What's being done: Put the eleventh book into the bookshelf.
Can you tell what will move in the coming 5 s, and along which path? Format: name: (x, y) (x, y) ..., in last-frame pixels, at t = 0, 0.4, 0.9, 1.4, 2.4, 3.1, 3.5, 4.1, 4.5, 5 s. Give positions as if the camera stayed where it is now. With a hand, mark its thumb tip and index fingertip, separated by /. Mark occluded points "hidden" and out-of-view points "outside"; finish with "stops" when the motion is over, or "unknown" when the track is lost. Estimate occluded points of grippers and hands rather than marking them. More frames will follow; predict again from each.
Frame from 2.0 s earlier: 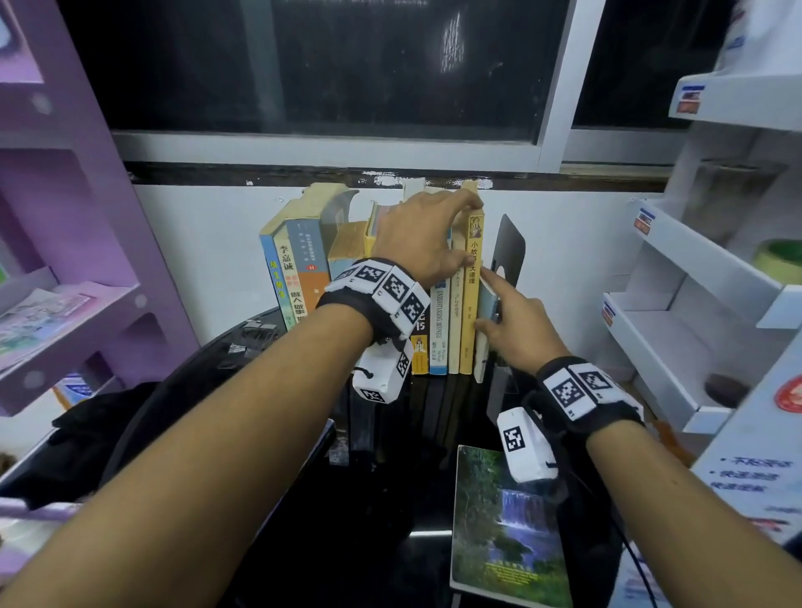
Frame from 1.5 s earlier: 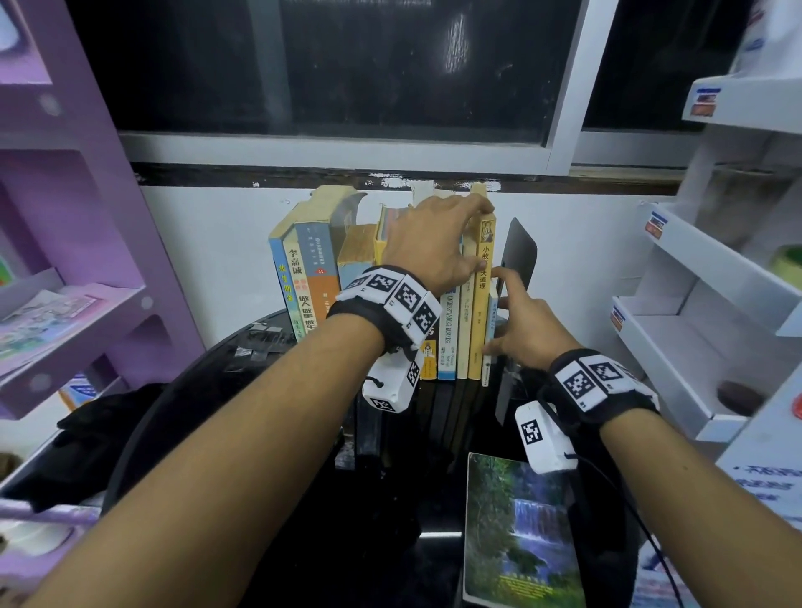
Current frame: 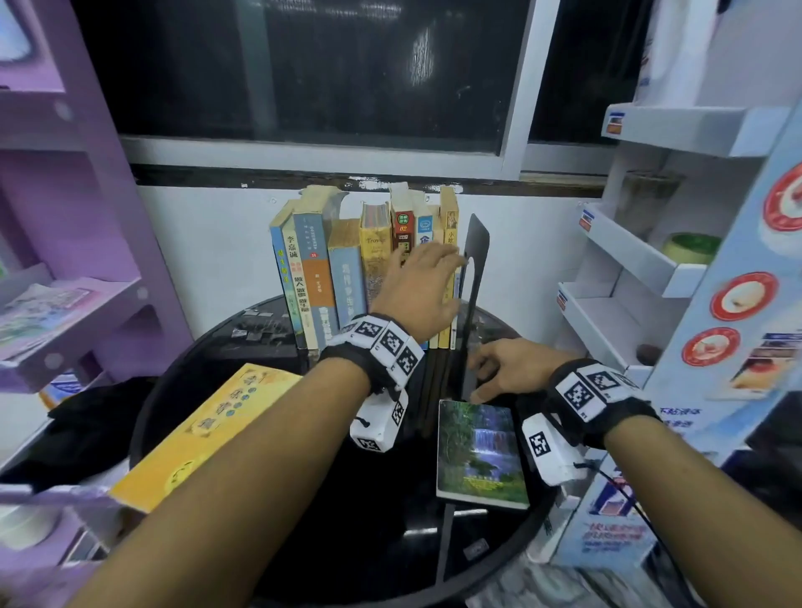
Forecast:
green book with waterfall cover: (481, 453) (481, 454) (478, 452) (469, 399) (503, 327) (469, 314) (463, 317) stops
left hand: (458, 297)/(465, 257) (472, 416)/(460, 370) (467, 457)/(464, 394) (456, 398)/(460, 346) (464, 280)/(481, 255) (452, 253)/(456, 201) (450, 253)/(450, 198) stops
right hand: (468, 400)/(467, 368) (476, 445)/(473, 397) (483, 460)/(477, 409) (472, 395)/(476, 349) (516, 325)/(513, 283) (469, 311)/(467, 276) (454, 320)/(452, 272) (455, 311)/(454, 268) stops

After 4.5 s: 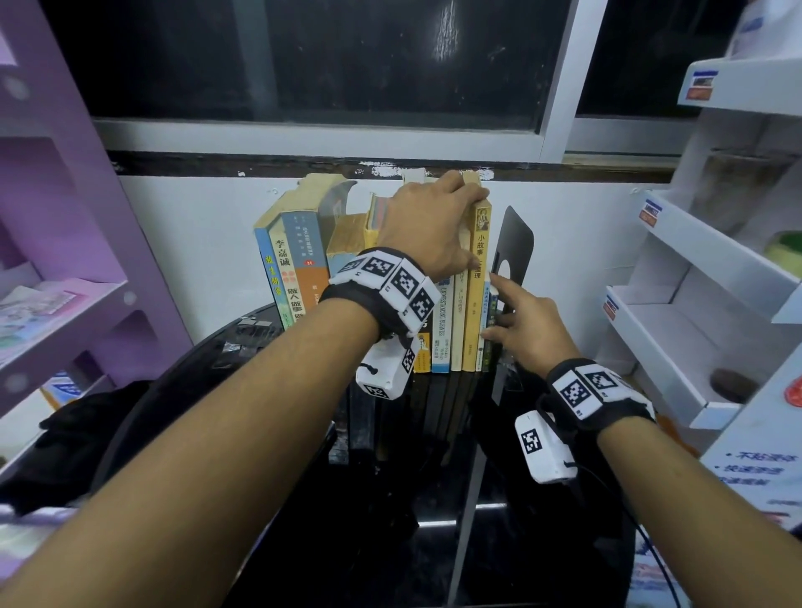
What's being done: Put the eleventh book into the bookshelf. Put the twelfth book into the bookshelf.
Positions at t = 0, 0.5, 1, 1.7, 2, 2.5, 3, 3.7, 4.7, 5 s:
yellow book with dark blue spine: (270, 500) (270, 500) (270, 500) (270, 500) (270, 500) (286, 441) (283, 443) (289, 456) (338, 337) (365, 372)
left hand: (483, 257)/(481, 189) (485, 257)/(483, 189) (480, 257)/(480, 191) (439, 287)/(445, 218) (394, 340)/(399, 273) (258, 440)/(242, 388) (227, 467)/(203, 418) (219, 480)/(210, 463) (254, 329)/(238, 294) (299, 371)/(294, 318)
right hand: (483, 330)/(480, 273) (487, 330)/(479, 278) (483, 322)/(484, 276) (483, 346)/(484, 300) (442, 406)/(449, 358) (302, 439)/(335, 408) (256, 463)/(297, 448) (278, 465)/(310, 444) (307, 345)/(333, 297) (319, 395)/(324, 319)

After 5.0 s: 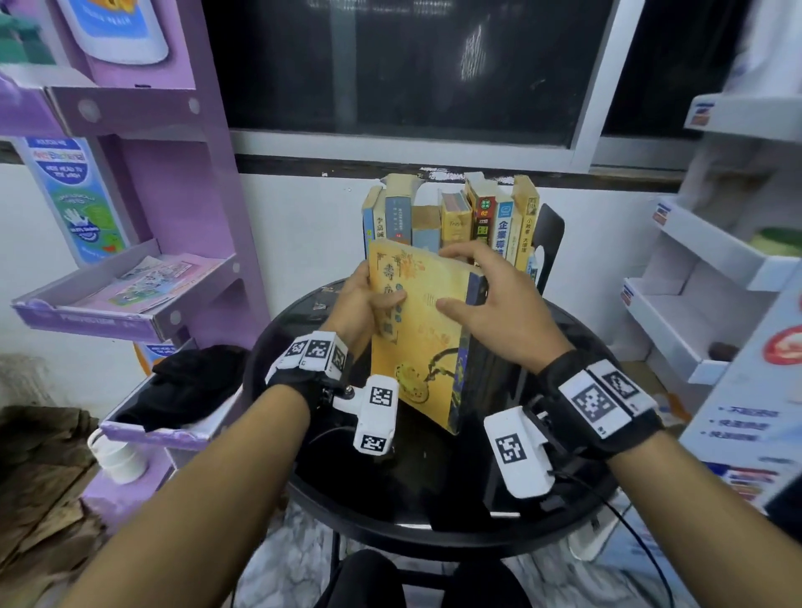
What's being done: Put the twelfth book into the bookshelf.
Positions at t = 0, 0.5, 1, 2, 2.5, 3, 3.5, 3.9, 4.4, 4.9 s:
yellow book with dark blue spine: (422, 332) (436, 345) (517, 340) (612, 259) (587, 241) (578, 210) (558, 233) (548, 241) (575, 208) (621, 134)
left hand: (406, 298)/(399, 266) (426, 297)/(429, 267) (466, 289)/(470, 266) (539, 264)/(548, 256) (527, 270)/(517, 273) (522, 273)/(522, 270) (519, 275)/(521, 271) (520, 274)/(521, 271) (517, 270)/(525, 269) (506, 275)/(526, 267)
right hand: (437, 297)/(442, 251) (447, 326)/(442, 251) (540, 304)/(537, 238) (641, 225)/(656, 169) (604, 208)/(618, 157) (592, 188)/(612, 139) (572, 209)/(586, 169) (563, 213)/(565, 181) (593, 179)/(610, 133) (643, 106)/(683, 51)

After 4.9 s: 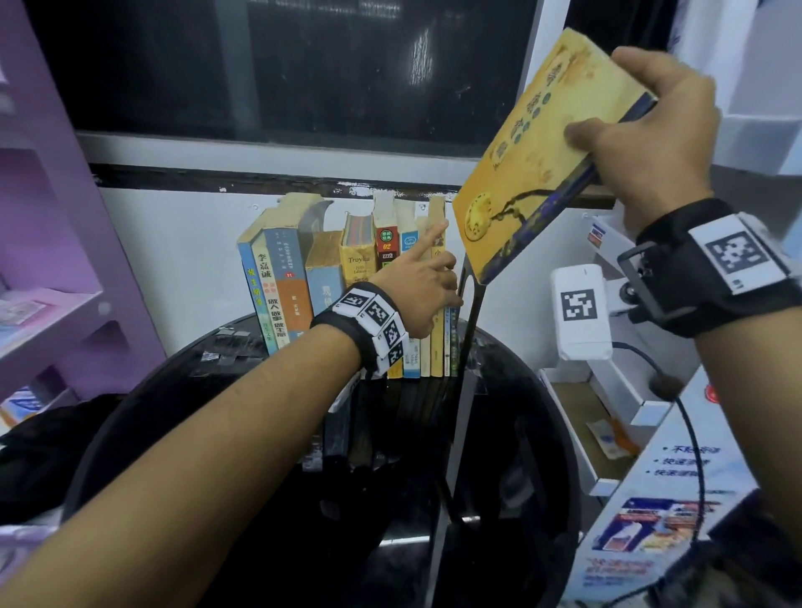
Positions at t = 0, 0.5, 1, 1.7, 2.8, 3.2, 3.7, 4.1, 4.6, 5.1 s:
yellow book with dark blue spine: (545, 157) (534, 194) (557, 220) (486, 266) (471, 292) (473, 297) (471, 304) (470, 298) (475, 293) (472, 300)
left hand: (428, 319)/(452, 305) (424, 319)/(444, 309) (430, 318)/(452, 303) (443, 301)/(467, 277) (456, 273)/(456, 211) (454, 274)/(454, 214) (453, 276)/(455, 215) (445, 276)/(453, 212) (348, 251)/(321, 191) (291, 311)/(264, 259)
right hand: (569, 122)/(612, 55) (564, 166)/(608, 120) (584, 200)/(628, 164) (499, 238)/(511, 190) (469, 249)/(463, 230) (477, 263)/(473, 247) (465, 253)/(462, 250) (458, 281)/(456, 251) (455, 319)/(488, 239) (455, 323)/(468, 280)

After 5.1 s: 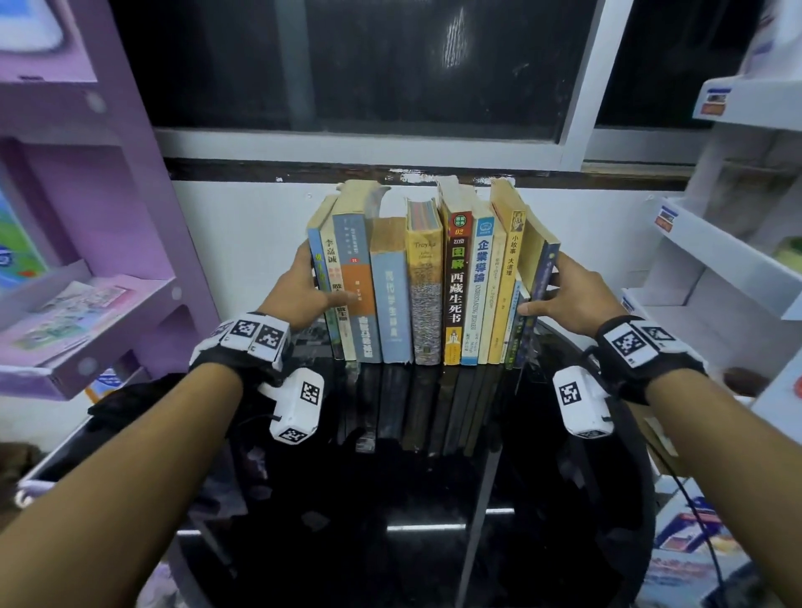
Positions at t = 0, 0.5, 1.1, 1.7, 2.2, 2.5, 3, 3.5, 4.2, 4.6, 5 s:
left hand: (354, 296)/(326, 245) (365, 299)/(345, 250) (347, 292)/(348, 246) (346, 292)/(343, 243) (323, 262)/(315, 215) (319, 234)/(317, 193) (349, 250)/(352, 215) (346, 251)/(347, 214) (360, 250)/(347, 185) (393, 259)/(384, 201) (391, 260)/(382, 202)
right hand: (516, 309)/(529, 266) (524, 308)/(529, 274) (522, 310)/(527, 269) (524, 306)/(528, 276) (506, 254)/(524, 190) (378, 344)/(356, 287) (350, 359)/(327, 314) (357, 353)/(324, 312) (379, 356)/(342, 317) (410, 356)/(377, 313) (408, 355)/(377, 311)

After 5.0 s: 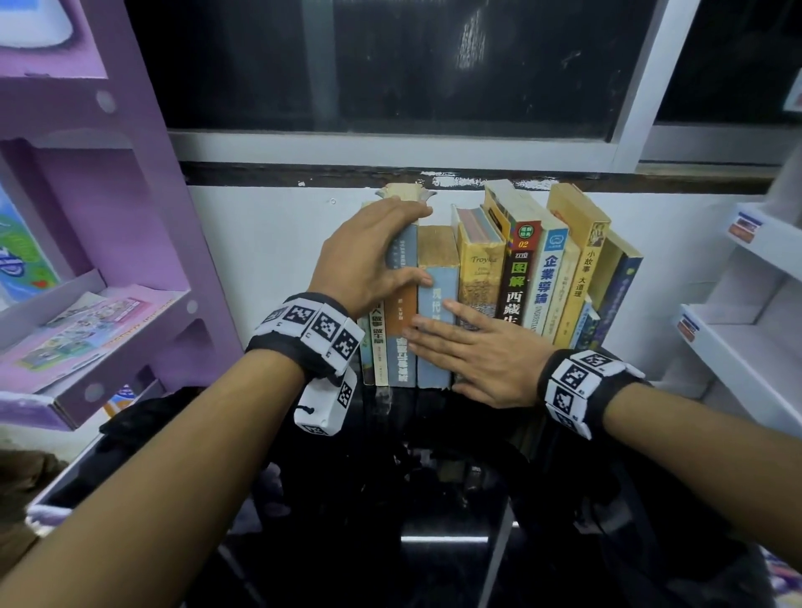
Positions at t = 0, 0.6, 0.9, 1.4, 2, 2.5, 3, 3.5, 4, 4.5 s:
left hand: (435, 279)/(424, 211) (489, 285)/(512, 209) (465, 282)/(501, 206) (507, 282)/(516, 203) (525, 284)/(540, 206) (537, 273)/(548, 201) (618, 270)/(622, 192) (611, 270)/(620, 194) (606, 273)/(619, 195) (607, 274)/(614, 198)
right hand: (449, 385)/(413, 335) (485, 394)/(452, 338) (482, 390)/(450, 335) (493, 394)/(460, 343) (528, 393)/(493, 341) (531, 394)/(494, 343) (566, 415)/(523, 363) (559, 402)/(519, 359) (555, 397)/(516, 351) (554, 394)/(515, 348)

